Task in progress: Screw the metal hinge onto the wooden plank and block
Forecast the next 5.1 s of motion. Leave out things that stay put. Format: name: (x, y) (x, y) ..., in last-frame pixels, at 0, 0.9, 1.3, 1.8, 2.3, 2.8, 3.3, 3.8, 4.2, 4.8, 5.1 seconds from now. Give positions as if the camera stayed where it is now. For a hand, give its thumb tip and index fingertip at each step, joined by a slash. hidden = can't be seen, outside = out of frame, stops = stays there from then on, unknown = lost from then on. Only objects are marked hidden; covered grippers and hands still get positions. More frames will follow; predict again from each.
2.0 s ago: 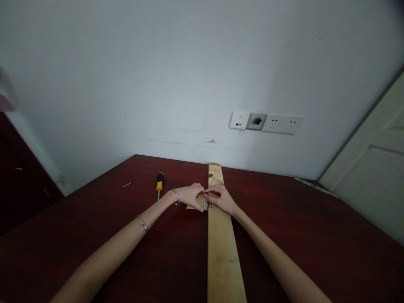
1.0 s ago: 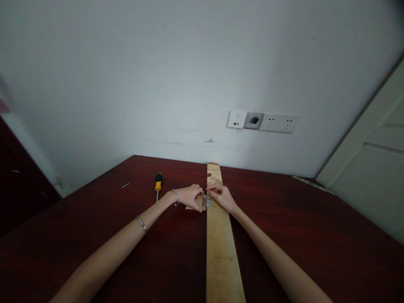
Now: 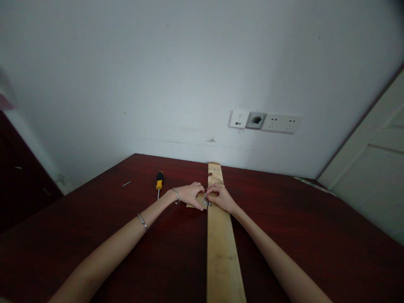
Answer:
small metal screw: (126, 183) (126, 183) (126, 183) (126, 183) (126, 185) (127, 184) (126, 184) (127, 184) (127, 181) (194, 170) (212, 177)
left hand: (202, 212)/(203, 197) (202, 212)/(204, 197) (201, 213)/(205, 194) (175, 180)/(176, 174) (125, 183)/(122, 184) (125, 186)/(124, 185) (124, 186)/(123, 186) (123, 186)/(123, 186) (125, 184)/(124, 184) (190, 173)/(190, 175) (209, 182)/(209, 183)
right hand: (206, 196)/(206, 197) (211, 189)/(208, 186) (211, 189)/(209, 187) (212, 189)/(209, 189) (211, 190)/(209, 192) stops

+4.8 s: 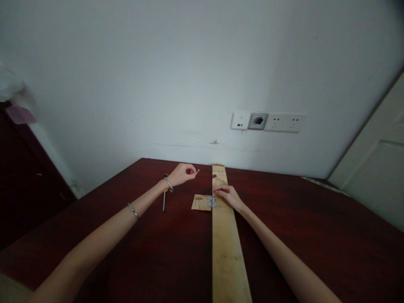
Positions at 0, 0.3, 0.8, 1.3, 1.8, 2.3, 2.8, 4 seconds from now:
small metal screw: (198, 172) (215, 177) (215, 182) (215, 183) (214, 186) (210, 196) stops
left hand: (194, 175)/(194, 176) (212, 183)/(213, 184) (213, 185)/(213, 187) (214, 186)/(214, 187) (213, 192)/(214, 189) (206, 217)/(209, 192) (209, 215)/(208, 199) (209, 212)/(208, 197)
right hand: (217, 192)/(213, 192) (215, 193)/(212, 194) (217, 184)/(214, 184) (216, 185)/(216, 185) (214, 186)/(216, 187) (211, 195)/(212, 195) (209, 200)/(209, 199) (209, 203)/(209, 202)

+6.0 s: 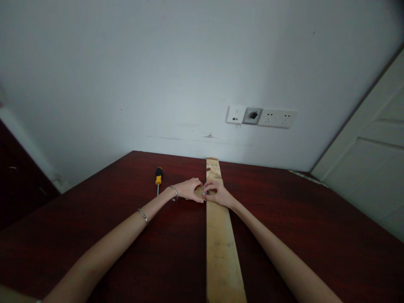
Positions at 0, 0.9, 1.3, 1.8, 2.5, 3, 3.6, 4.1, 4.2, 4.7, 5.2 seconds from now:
yellow and black screwdriver: (158, 180) (158, 180) (158, 180) (158, 180) (163, 173) (204, 148) (218, 151) (218, 152) (218, 153) (213, 154) (213, 154)
left hand: (203, 204)/(201, 190) (197, 197)/(199, 180) (164, 168)/(161, 167) (165, 175)/(157, 174) (168, 165)/(161, 168) (206, 142)/(204, 139) (222, 148)/(221, 142) (203, 172)/(203, 170) (201, 183)/(202, 177) (198, 206)/(202, 185) (197, 207)/(200, 190)
right hand: (204, 197)/(204, 195) (214, 184)/(213, 184) (214, 183)/(212, 184) (214, 184)/(212, 184) (216, 179)/(214, 180) (213, 155)/(213, 142) (216, 154)/(221, 130) (217, 155)/(224, 135) (216, 155)/(224, 136) (214, 158)/(221, 139) (213, 159)/(220, 140)

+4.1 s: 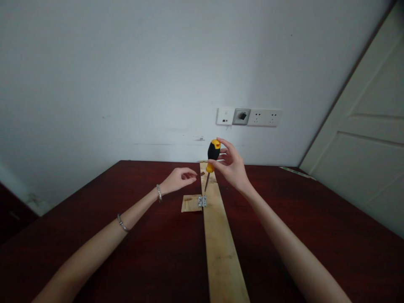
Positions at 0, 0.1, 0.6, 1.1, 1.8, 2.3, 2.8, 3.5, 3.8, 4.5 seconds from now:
yellow and black screwdriver: (211, 162) (211, 163) (207, 165) (207, 165) (205, 166) (204, 167) stops
left hand: (197, 180)/(198, 177) (197, 191)/(197, 185) (196, 216)/(197, 192) (194, 216)/(196, 198) (194, 214)/(196, 197) stops
right hand: (210, 162)/(216, 140) (210, 162)/(216, 141) (207, 165)/(213, 144) (207, 166)/(212, 146) (206, 167)/(212, 146) (206, 168)/(210, 148) (205, 169)/(209, 149) (205, 170)/(208, 150) (207, 169)/(209, 149) (205, 169)/(204, 151)

